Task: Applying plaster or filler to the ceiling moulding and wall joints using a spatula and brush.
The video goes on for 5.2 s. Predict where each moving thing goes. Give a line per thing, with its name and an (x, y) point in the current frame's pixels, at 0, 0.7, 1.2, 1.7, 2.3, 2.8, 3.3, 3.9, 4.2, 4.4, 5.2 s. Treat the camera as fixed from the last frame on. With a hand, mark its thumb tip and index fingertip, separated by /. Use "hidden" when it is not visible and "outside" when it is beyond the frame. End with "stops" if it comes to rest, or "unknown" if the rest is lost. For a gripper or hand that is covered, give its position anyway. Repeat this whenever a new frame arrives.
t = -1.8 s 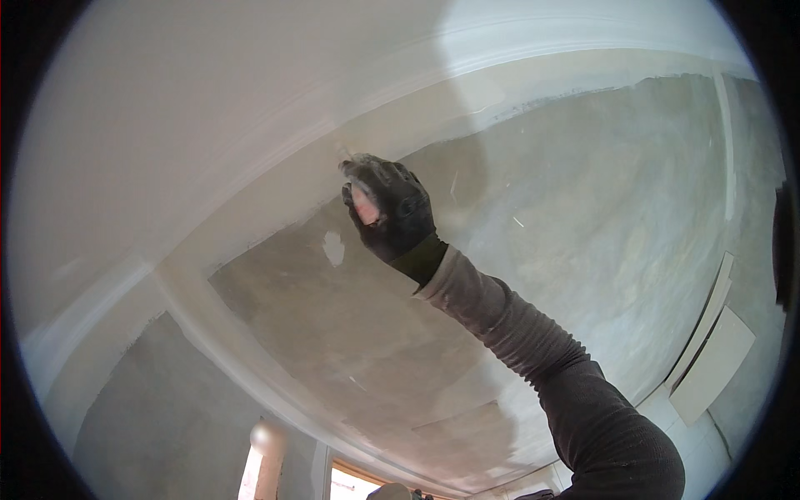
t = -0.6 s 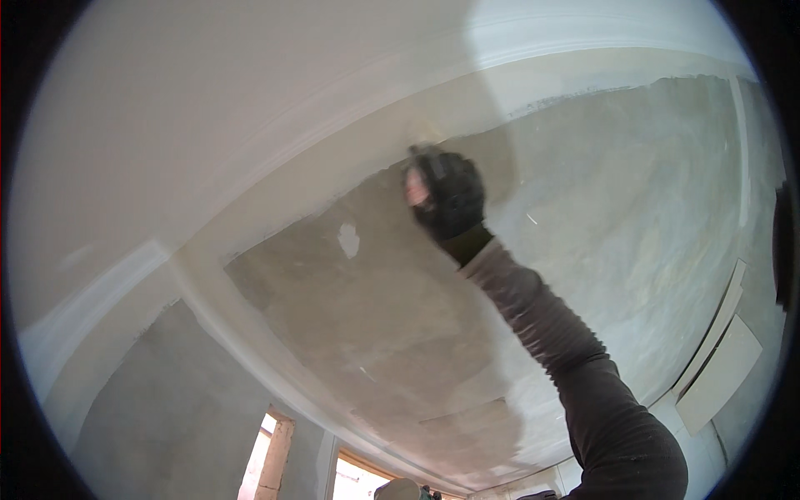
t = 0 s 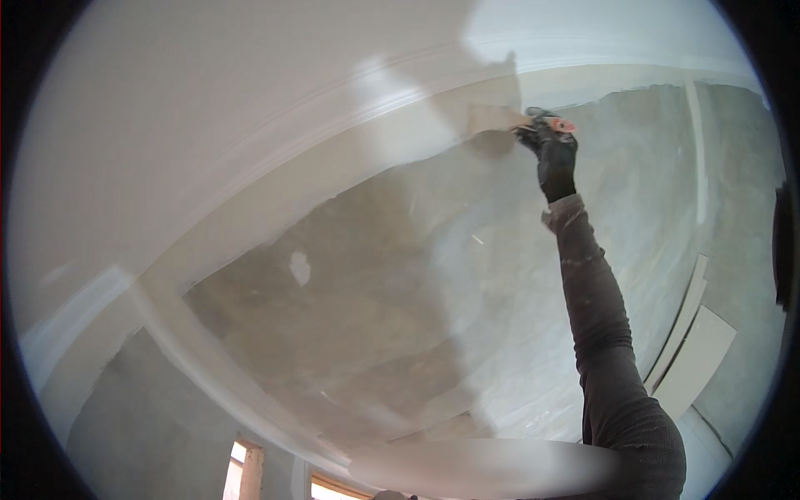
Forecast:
paintbrush with red-tipped wooden handle: (519, 120) (489, 427) (459, 493) (479, 478) (493, 464) (535, 354) (514, 123) (508, 109) (512, 108) (511, 106) (500, 114)
small green can of beige paint: (390, 495) (433, 479) (453, 495) outside (432, 497) (412, 481) (385, 470) stops
left hand: outside (423, 477)/(437, 466) (466, 494)/(454, 476) outside/(453, 489) outside/(431, 485) (393, 480)/(416, 470) (372, 484)/(394, 473) (378, 479)/(393, 469) (385, 479)/(398, 468) (389, 480)/(398, 468) (376, 481)/(395, 472)
right hand: (534, 120)/(528, 113) (507, 411)/(499, 403) (466, 499)/(449, 486) (492, 458)/(488, 461) (515, 451)/(506, 454) (563, 351)/(553, 353) (511, 135)/(519, 115) (503, 114)/(510, 98) (507, 111)/(512, 97) (505, 111)/(511, 98) (494, 120)/(499, 105)

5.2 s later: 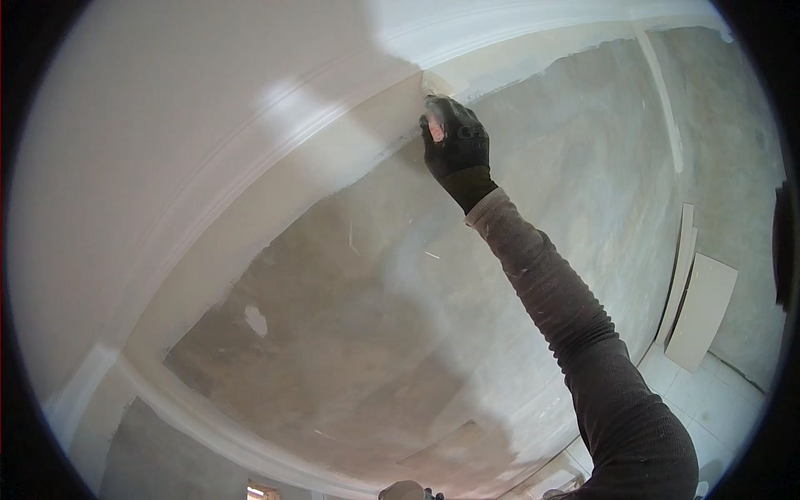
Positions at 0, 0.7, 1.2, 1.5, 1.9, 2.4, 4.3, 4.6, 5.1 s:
paintbrush with red-tipped wooden handle: (432, 109) (416, 122) (400, 132) (392, 138) (371, 150) (343, 183) (407, 466) outside (431, 495)
small green can of beige paint: (404, 491) (405, 494) outside outside outside outside (426, 499) outside outside
left hand: outside/(412, 493) outside/(411, 495) outside/(411, 498) outside/(414, 498) outside/(413, 498) outside/(412, 498) (427, 496)/(421, 486) outside/(435, 493) outside/(434, 495)
right hand: (427, 118)/(430, 100) (410, 133)/(411, 112) (398, 143)/(397, 123) (390, 146)/(388, 126) (371, 158)/(370, 139) (339, 190)/(335, 169) (415, 454)/(410, 444) outside/(414, 499) outside/(428, 497)

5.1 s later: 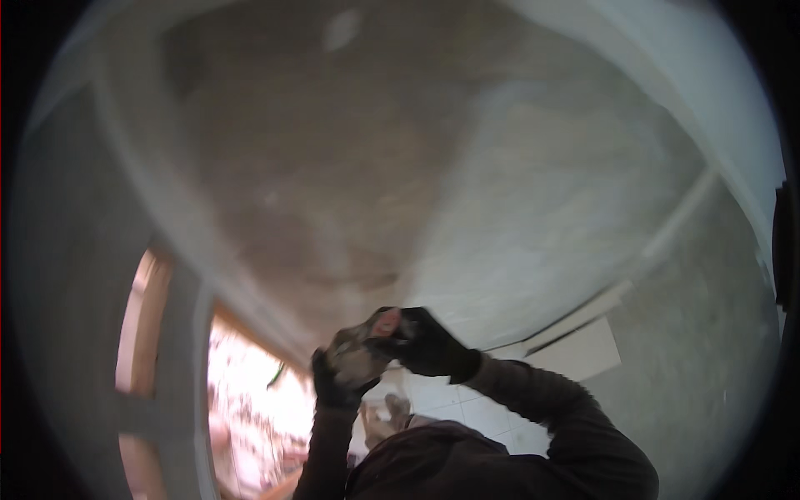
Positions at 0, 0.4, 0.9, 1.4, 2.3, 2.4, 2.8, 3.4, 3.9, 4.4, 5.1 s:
paintbrush with red-tipped wooden handle: (372, 334) (396, 325) (407, 314) (511, 234) (644, 83) (643, 81) (646, 83) (645, 82) (643, 79) (641, 78) (634, 74)
small green can of beige paint: (355, 359) (334, 346) (335, 327) (307, 303) hidden hidden hidden hidden (306, 299) (305, 301) (307, 306)
left hand: (326, 359)/(347, 339) (362, 352)/(350, 330) (340, 332)/(345, 319) (314, 329)/(316, 305) (309, 321)/(313, 303) (308, 321)/(313, 303) (308, 322)/(313, 304) (307, 321)/(313, 306) (305, 323)/(311, 308) stops
right hand: (368, 349)/(367, 335) (417, 307)/(412, 318) (435, 301)/(425, 307) (527, 252)/(520, 240) (641, 83)/(648, 78) (640, 82)/(646, 77) (645, 85)/(649, 81) (642, 84)/(645, 79) (640, 83)/(644, 76) (636, 81)/(640, 74) (630, 78)/(635, 70)

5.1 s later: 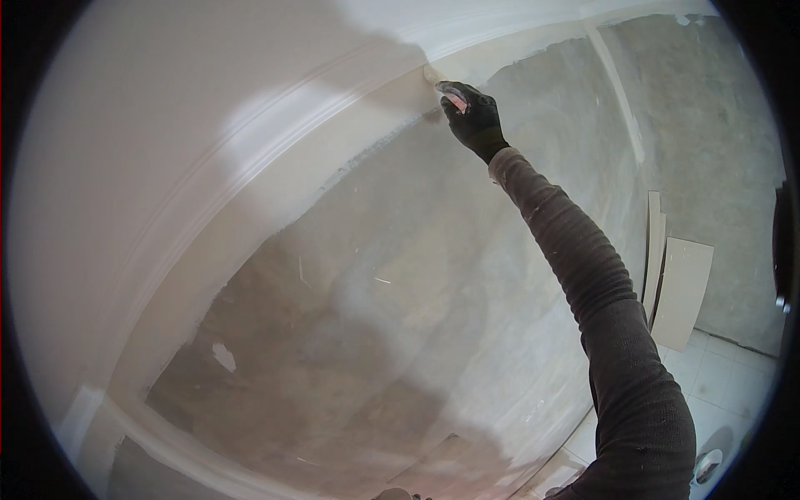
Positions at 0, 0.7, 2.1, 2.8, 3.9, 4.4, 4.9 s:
paintbrush with red-tipped wooden handle: (442, 90) (432, 93) (398, 115) (487, 72) (501, 72) (464, 102) (372, 351)
small green can of beige paint: (394, 495) (395, 497) outside hidden hidden hidden outside
left hand: outside/(401, 499) outside outside outside outside outside outside
right hand: (444, 99)/(440, 86) (434, 102)/(429, 89) (400, 128)/(396, 112) (489, 73)/(488, 65) (511, 66)/(511, 64) (465, 102)/(467, 97) (387, 343)/(382, 335)

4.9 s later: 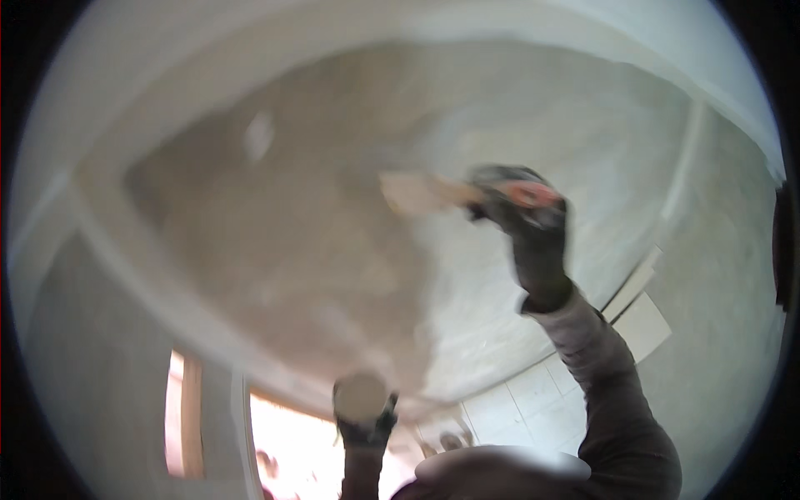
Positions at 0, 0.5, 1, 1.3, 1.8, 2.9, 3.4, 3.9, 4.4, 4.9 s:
paintbrush with red-tipped wooden handle: (462, 194) (388, 402) (388, 414) (413, 405) (446, 408) (473, 407) (494, 399) (522, 358) (523, 352) (527, 351)
small green can of beige paint: (362, 397) (384, 415) (391, 419) (382, 425) (385, 432) (385, 427) (413, 412) (440, 369) (452, 366) (421, 352)
left hand: (389, 399)/(375, 387) (370, 414)/(378, 392) (354, 416)/(379, 399) (374, 426)/(379, 408) (379, 431)/(382, 417) (378, 428)/(382, 411) (436, 423)/(420, 398) (453, 373)/(456, 360) (426, 354)/(457, 353) (399, 341)/(434, 343)
right hand: (485, 193)/(481, 184) (391, 409)/(386, 393) (394, 419)/(388, 408) (436, 381)/(431, 381) (471, 389)/(465, 391) (496, 413)/(488, 397) (515, 400)/(509, 392) (556, 361)/(542, 352) (528, 367)/(543, 344) (544, 361)/(535, 354)

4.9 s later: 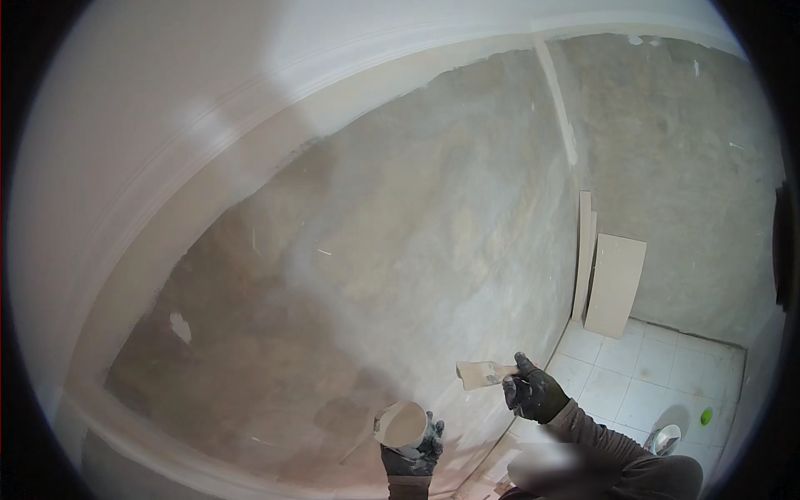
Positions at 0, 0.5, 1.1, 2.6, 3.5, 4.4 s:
paintbrush with red-tipped wooden handle: (495, 372) (494, 326) (458, 65) (443, 62) (435, 66) (437, 297)
small green can of beige paint: (404, 427) (368, 415) (320, 380) (316, 380) (317, 380) (365, 388)
left hand: (380, 429)/(410, 414) (351, 418)/(379, 403) (311, 379)/(340, 366) (313, 381)/(333, 367) (315, 384)/(332, 371) (346, 389)/(370, 374)
right hand: (516, 370)/(505, 370) (525, 322)/(514, 324) (459, 68)/(462, 62) (444, 64)/(447, 57) (434, 70)/(438, 60) (465, 276)/(457, 273)

